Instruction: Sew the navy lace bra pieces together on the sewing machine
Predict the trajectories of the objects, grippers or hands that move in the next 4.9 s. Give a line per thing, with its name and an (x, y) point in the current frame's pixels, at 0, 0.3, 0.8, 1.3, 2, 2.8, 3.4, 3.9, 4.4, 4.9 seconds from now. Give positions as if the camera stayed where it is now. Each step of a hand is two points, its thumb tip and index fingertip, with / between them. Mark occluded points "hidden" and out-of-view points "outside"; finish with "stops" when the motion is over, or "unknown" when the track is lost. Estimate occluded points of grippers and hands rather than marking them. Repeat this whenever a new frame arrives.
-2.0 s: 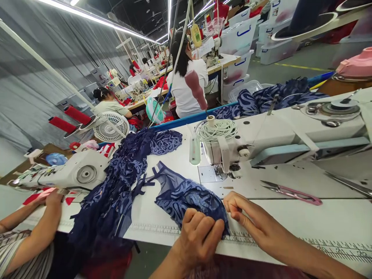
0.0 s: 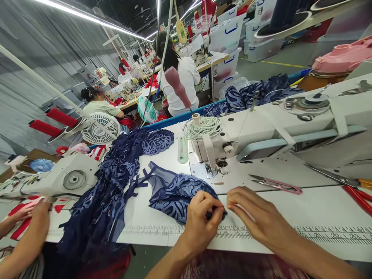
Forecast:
navy lace bra: (180, 194) (179, 195) (180, 193) (180, 193) (157, 200) (162, 201) (168, 207) (166, 208) (115, 249) (189, 202)
pink thread snips: (277, 184) (271, 182) (240, 212) (252, 186) (260, 187) stops
left hand: (219, 206)/(224, 209) (213, 204)/(216, 209) (215, 202)/(219, 207) (217, 214)/(220, 213) (169, 214)/(172, 220) (168, 218)/(172, 224) (165, 208)/(166, 211) (161, 210)/(165, 213) (104, 205)/(111, 201) (203, 176)/(203, 173)
right hand: (239, 202)/(234, 206) (285, 187)/(270, 181) (234, 215)/(244, 219) (252, 191)/(244, 186) (174, 220)/(161, 213) (179, 207)/(173, 210) (184, 202)/(183, 212) (179, 203)/(185, 209) (111, 227)/(120, 225) (213, 188)/(211, 188)

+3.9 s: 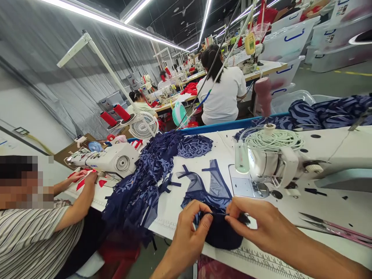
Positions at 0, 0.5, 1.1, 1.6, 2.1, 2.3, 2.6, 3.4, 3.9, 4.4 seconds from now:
navy lace bra: (214, 213) (174, 233) (231, 217) (218, 203) (217, 202) (219, 201) (221, 199) (222, 195) (231, 198) (232, 194)
left hand: (210, 214)/(212, 218) (165, 190)/(168, 189) (251, 194)/(250, 190) (263, 224)/(260, 202) (263, 222)/(261, 201) (263, 218)/(263, 200) (264, 213)/(263, 199) (266, 211)/(262, 194) (235, 213)/(234, 191) (252, 218)/(253, 215)
right hand: (230, 213)/(235, 222) (169, 211)/(174, 213) (267, 211)/(262, 210) unknown

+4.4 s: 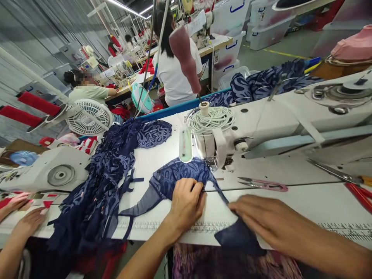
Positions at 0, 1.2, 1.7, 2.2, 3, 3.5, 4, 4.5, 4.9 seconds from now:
navy lace bra: (186, 178) (189, 173) (186, 172) (184, 171) (189, 174) (185, 170) (189, 169) (191, 172) (192, 173)
left hand: (204, 195)/(204, 192) (207, 177)/(211, 173) unknown
right hand: (243, 210)/(229, 206) (244, 189)/(216, 183) unknown

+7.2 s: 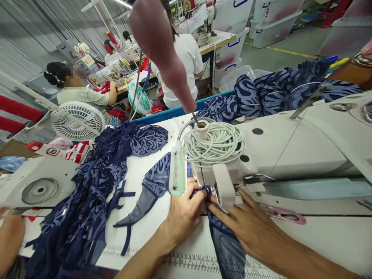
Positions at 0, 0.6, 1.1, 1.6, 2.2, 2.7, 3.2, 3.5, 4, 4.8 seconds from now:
navy lace bra: (183, 188) (181, 185) (176, 184) (173, 186) (171, 186) (168, 182) (166, 181) stops
left hand: (196, 199)/(206, 197) (197, 198)/(209, 196) (203, 196)/(210, 192) (208, 204)/(211, 200) (204, 202)/(211, 198) (200, 196)/(208, 192) (203, 201)/(212, 198) (201, 197)/(210, 190) (200, 196)/(208, 196) (203, 204)/(212, 197)
right hand: (234, 222)/(208, 206) (233, 219)/(209, 210) (233, 215)/(212, 208) (231, 227)/(210, 219) (228, 225)/(206, 214) (224, 224)/(206, 210) (227, 227)/(211, 218) (226, 219)/(209, 207) (232, 218)/(210, 208) (234, 205)/(214, 200)

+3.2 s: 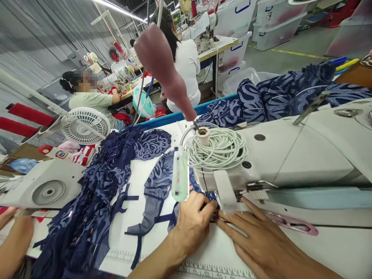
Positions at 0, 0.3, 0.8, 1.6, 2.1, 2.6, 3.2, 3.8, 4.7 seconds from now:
navy lace bra: (170, 184) (169, 184) (169, 183) (168, 184) (168, 178) (163, 180) (154, 205) (155, 265) (179, 221)
left hand: (207, 206)/(216, 204) (205, 202)/(214, 195) (204, 201)/(212, 201) (207, 210)/(217, 203) (202, 207)/(212, 202) (198, 190)/(203, 192) (163, 248)/(178, 245) (142, 201)/(149, 194) (216, 206)/(208, 184)
right hand: (232, 235)/(215, 224) (231, 226)/(213, 213) (237, 226)/(214, 213) (239, 212)/(218, 206) (241, 210)/(217, 198) (239, 206)/(243, 221) (196, 230)/(162, 226) (185, 260)/(181, 252) (226, 231)/(215, 226)

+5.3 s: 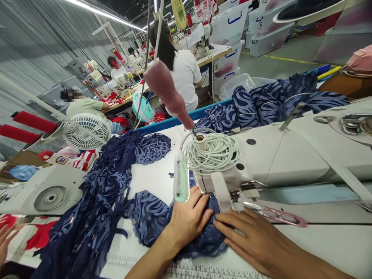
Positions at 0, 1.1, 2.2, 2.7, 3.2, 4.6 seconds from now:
navy lace bra: (177, 223) (173, 263) (165, 201) (164, 194) (172, 186) (173, 184)
left hand: (210, 209)/(210, 194) (168, 237)/(166, 213) (205, 230)/(198, 206) (215, 221)/(199, 186) (210, 203)/(209, 192) (199, 205)/(208, 200)
right hand: (230, 233)/(216, 229) (198, 225)/(193, 229) (232, 218)/(207, 207) (229, 226)/(225, 234) (227, 254)/(214, 245) (222, 228)/(212, 218)

